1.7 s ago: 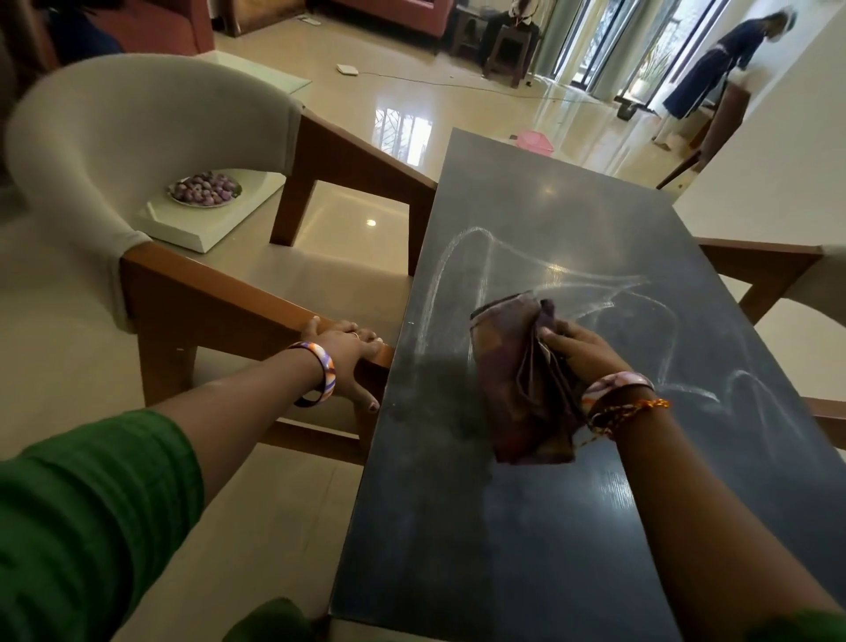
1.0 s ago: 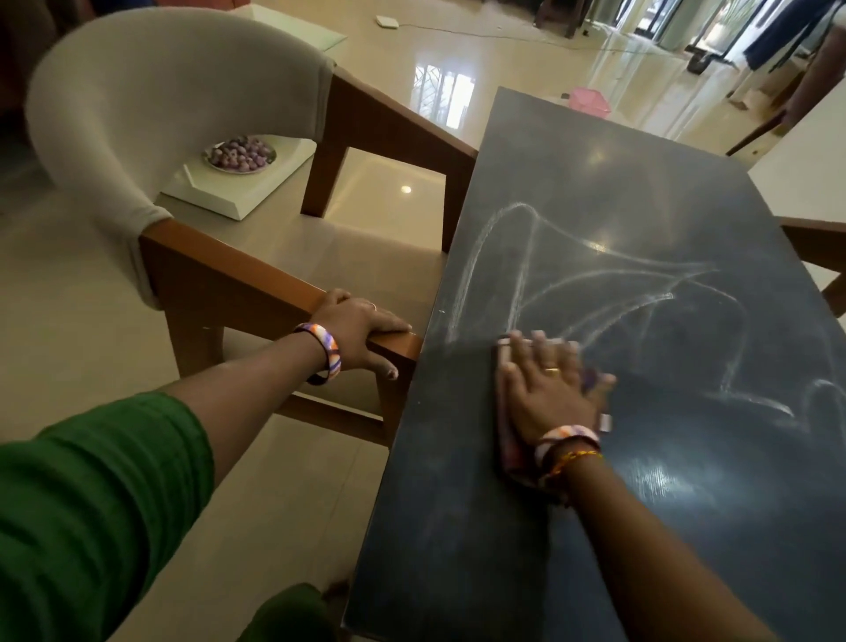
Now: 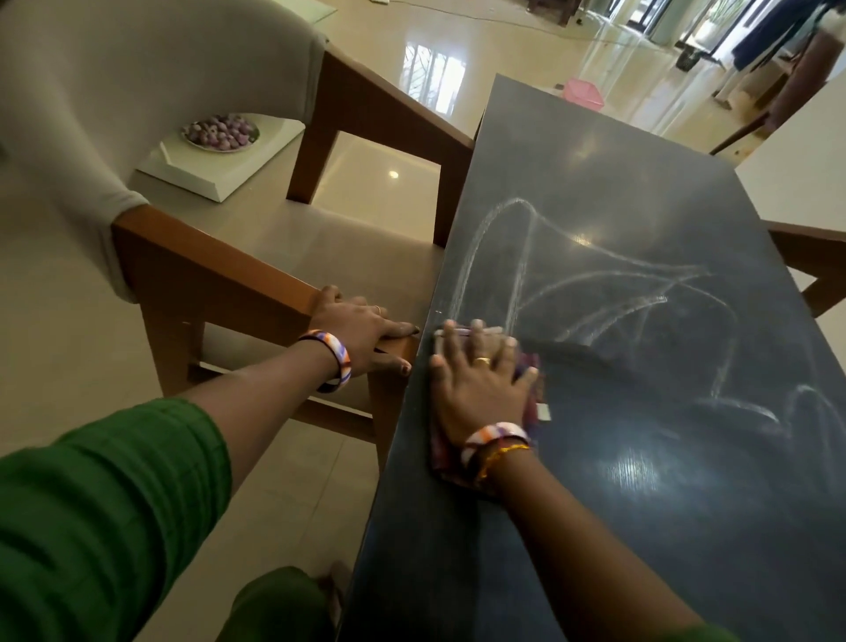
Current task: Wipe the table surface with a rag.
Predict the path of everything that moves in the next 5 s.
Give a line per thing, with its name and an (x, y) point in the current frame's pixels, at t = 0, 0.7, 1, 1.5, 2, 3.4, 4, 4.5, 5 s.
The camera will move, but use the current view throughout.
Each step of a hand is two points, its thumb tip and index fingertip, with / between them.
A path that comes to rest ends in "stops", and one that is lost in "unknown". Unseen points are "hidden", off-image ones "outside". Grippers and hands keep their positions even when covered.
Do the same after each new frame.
purple checked rag: (482, 404) (449, 403) (450, 372) (450, 419) outside outside (823, 446) outside (817, 367)
left hand: (412, 353)/(417, 312) (403, 354)/(398, 293) (380, 348)/(398, 291) (358, 429)/(370, 405) (338, 605)/(347, 569) outside (815, 479)/(766, 455) (812, 437)/(774, 412) (834, 393)/(802, 385)
right hand: (434, 359)/(445, 319) (396, 361)/(408, 318) (402, 328)/(415, 292) (389, 377)/(397, 331) (416, 632)/(407, 550) outside/(739, 613) (813, 424)/(792, 385) (835, 459)/(803, 419) (813, 353)/(789, 325)

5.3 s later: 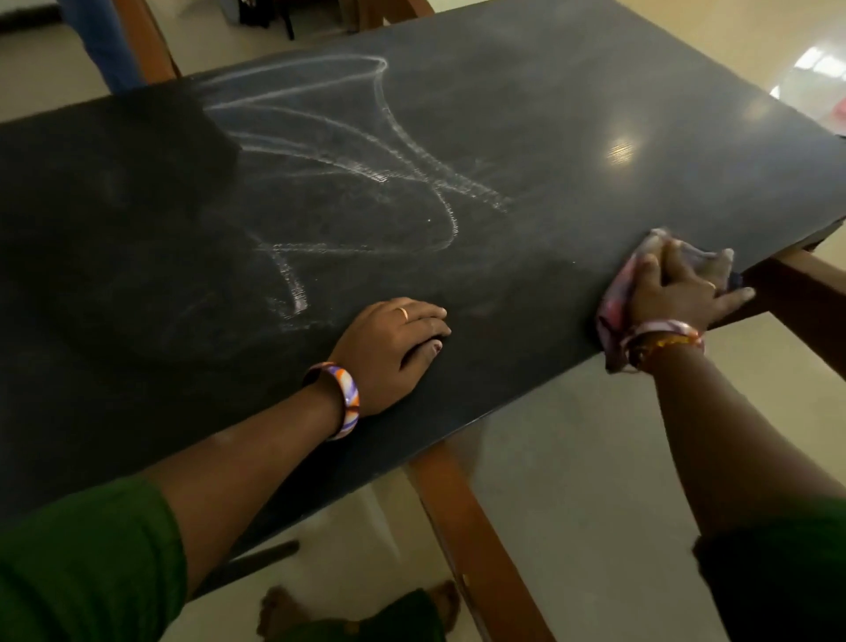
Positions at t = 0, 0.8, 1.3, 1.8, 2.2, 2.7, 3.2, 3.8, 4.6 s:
purple checked rag: (657, 294) (550, 346) (523, 308) (490, 272) (478, 270) (494, 259) (478, 307) (121, 474) (214, 422)
left hand: (436, 340)/(440, 333) (433, 337)/(437, 329) (431, 335)/(437, 328) (431, 336)/(439, 328) (432, 335)/(439, 329) (435, 337)/(442, 332) (385, 357)/(407, 329) (28, 387)/(48, 330) (124, 301)/(149, 258)
right hand: (647, 249)/(660, 242) (507, 314)/(527, 271) (488, 283)/(476, 239) (469, 262)/(427, 236) (446, 251)/(417, 223) (461, 242)/(448, 201) (428, 282)/(438, 237) (57, 447)/(82, 382) (174, 374)/(220, 323)

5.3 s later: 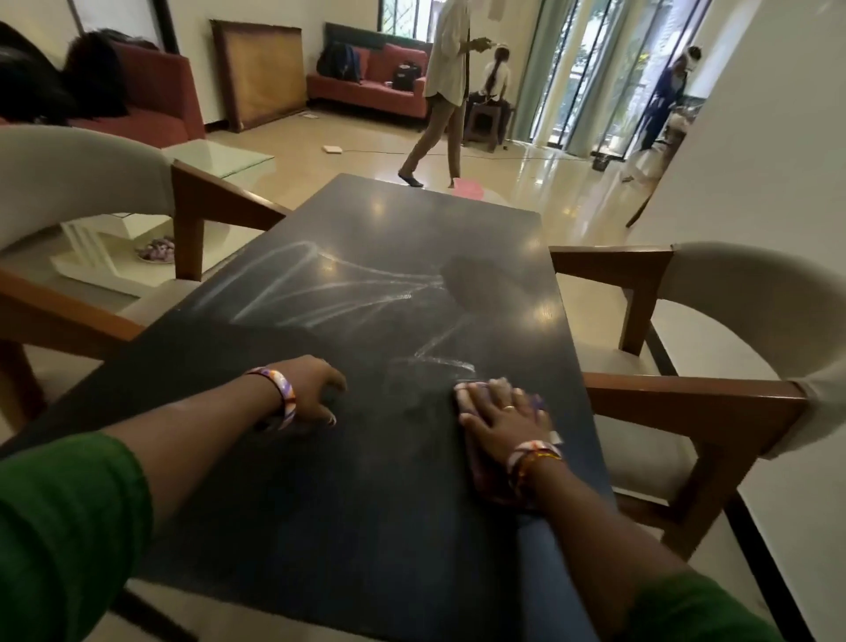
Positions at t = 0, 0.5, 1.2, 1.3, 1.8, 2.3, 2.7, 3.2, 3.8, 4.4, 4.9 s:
purple checked rag: (505, 439) (389, 438) (459, 448) (493, 459) (440, 436) (358, 427) (460, 436) (500, 424) (495, 407) (459, 407) (385, 389)
left hand: (332, 416)/(340, 378) (264, 411)/(271, 359) (254, 382)/(270, 367) (253, 383)/(268, 366) (255, 384)/(270, 365) (253, 378)/(271, 363) (246, 394)/(261, 369) (249, 397)/(260, 371) (244, 378)/(261, 368) (248, 375)/(262, 366) (263, 371)/(276, 363)
right hand: (469, 413)/(476, 381) (352, 412)/(367, 377) (430, 408)/(453, 383) (466, 413)/(494, 392) (415, 400)/(441, 373) (321, 399)/(338, 367) (426, 392)/(447, 368) (464, 376)/(479, 359) (467, 362)/(473, 343) (430, 371)/(437, 351) (354, 355)/(356, 331)

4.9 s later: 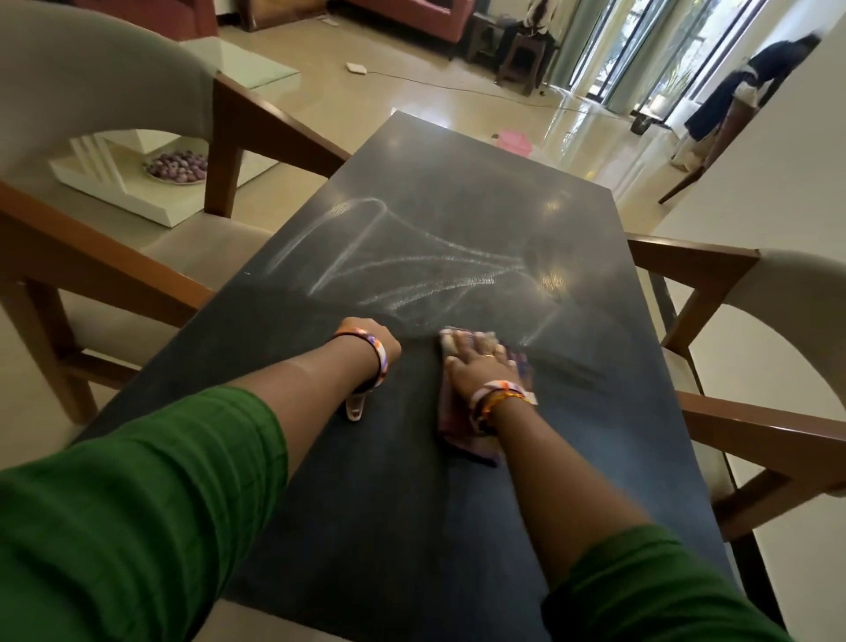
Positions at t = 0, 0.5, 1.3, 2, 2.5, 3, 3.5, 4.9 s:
purple checked rag: (481, 394) (484, 380) (565, 349) (536, 332) (538, 341) (490, 347) (331, 334) (341, 514)
left hand: (361, 366)/(370, 355) (423, 379)/(392, 351) (445, 373)/(420, 352) (425, 358)/(416, 345) (452, 373)/(411, 360) (288, 300)/(269, 279) (206, 292)/(202, 300) (196, 337)/(237, 279)
right hand: (451, 354)/(449, 323) (461, 347)/(456, 320) (548, 325)/(541, 299) (505, 317)/(496, 290) (499, 324)/(507, 296) (454, 308)/(480, 296) (311, 292)/(327, 266) (325, 430)/(379, 411)

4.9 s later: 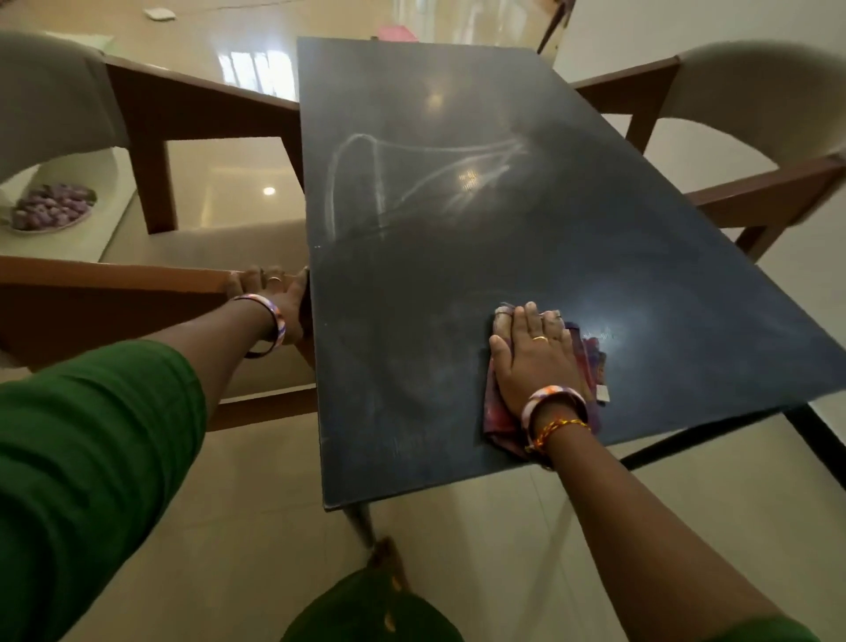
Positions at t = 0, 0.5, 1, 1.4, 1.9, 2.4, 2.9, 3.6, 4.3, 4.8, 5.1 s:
purple checked rag: (542, 384) (365, 318) (333, 264) (333, 241) (343, 186) (369, 166) (370, 159) (372, 164) (375, 212) (401, 182) (399, 199)
left hand: (304, 330)/(306, 262) (283, 311)/(313, 269) (285, 308)/(312, 290) (296, 238)/(310, 240) (285, 142)/(320, 176) (302, 129)/(315, 167) (300, 130)/(314, 171) (299, 126)/(312, 167) stops
right hand: (495, 333)/(517, 301) (321, 276)/(351, 244) (302, 238)/(315, 209) (296, 208)/(307, 174) (309, 152)/(319, 133) (344, 129)/(356, 117) (343, 125)/(353, 112) (345, 143)/(354, 131) (348, 190)/(366, 179) (376, 155)/(395, 146) (374, 164)/(394, 151)

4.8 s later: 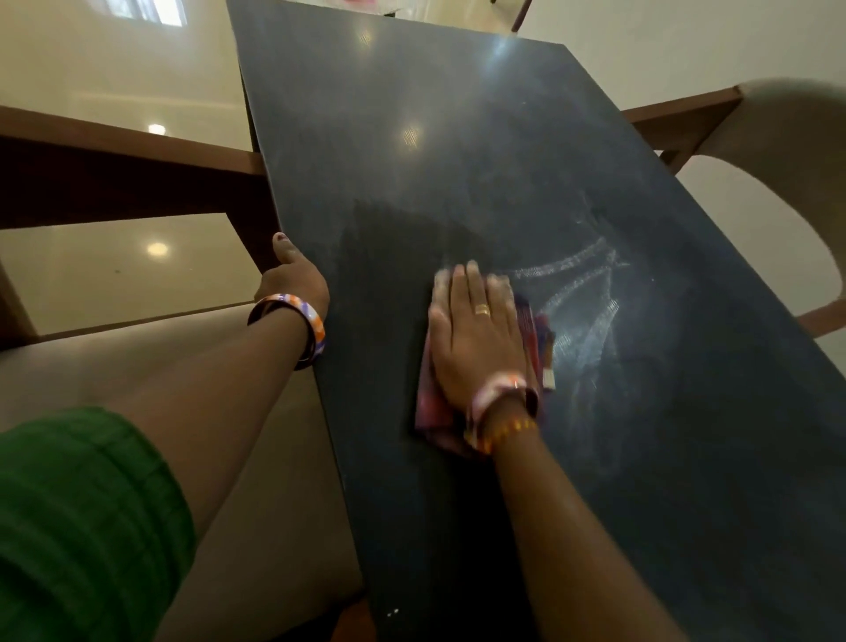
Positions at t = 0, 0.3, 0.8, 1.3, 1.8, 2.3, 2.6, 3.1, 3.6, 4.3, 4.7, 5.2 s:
purple checked rag: (481, 363) (494, 417) (627, 493) (486, 442) (529, 433) (657, 473) (457, 406) (686, 585) outside (668, 584) (540, 400) (638, 420)
left hand: (275, 234)/(288, 283) (275, 234)/(288, 284) (278, 234)/(284, 280) (278, 233)/(277, 274) (273, 236)/(285, 277) (274, 237)/(282, 278) (274, 234)/(286, 278) (274, 236)/(272, 275) (358, 290)/(314, 251) (466, 304)/(446, 268) (459, 305)/(446, 264) (459, 301)/(449, 260)
right hand: (440, 319)/(455, 278) (443, 347)/(463, 301) (612, 413)/(630, 378) (450, 371)/(472, 318) (484, 362)/(523, 327) (643, 399)/(681, 386) (427, 349)/(454, 300) (697, 501)/(737, 497) (692, 589)/(720, 544) (650, 492)/(679, 458) (524, 337)/(545, 303) (590, 375)/(586, 359)

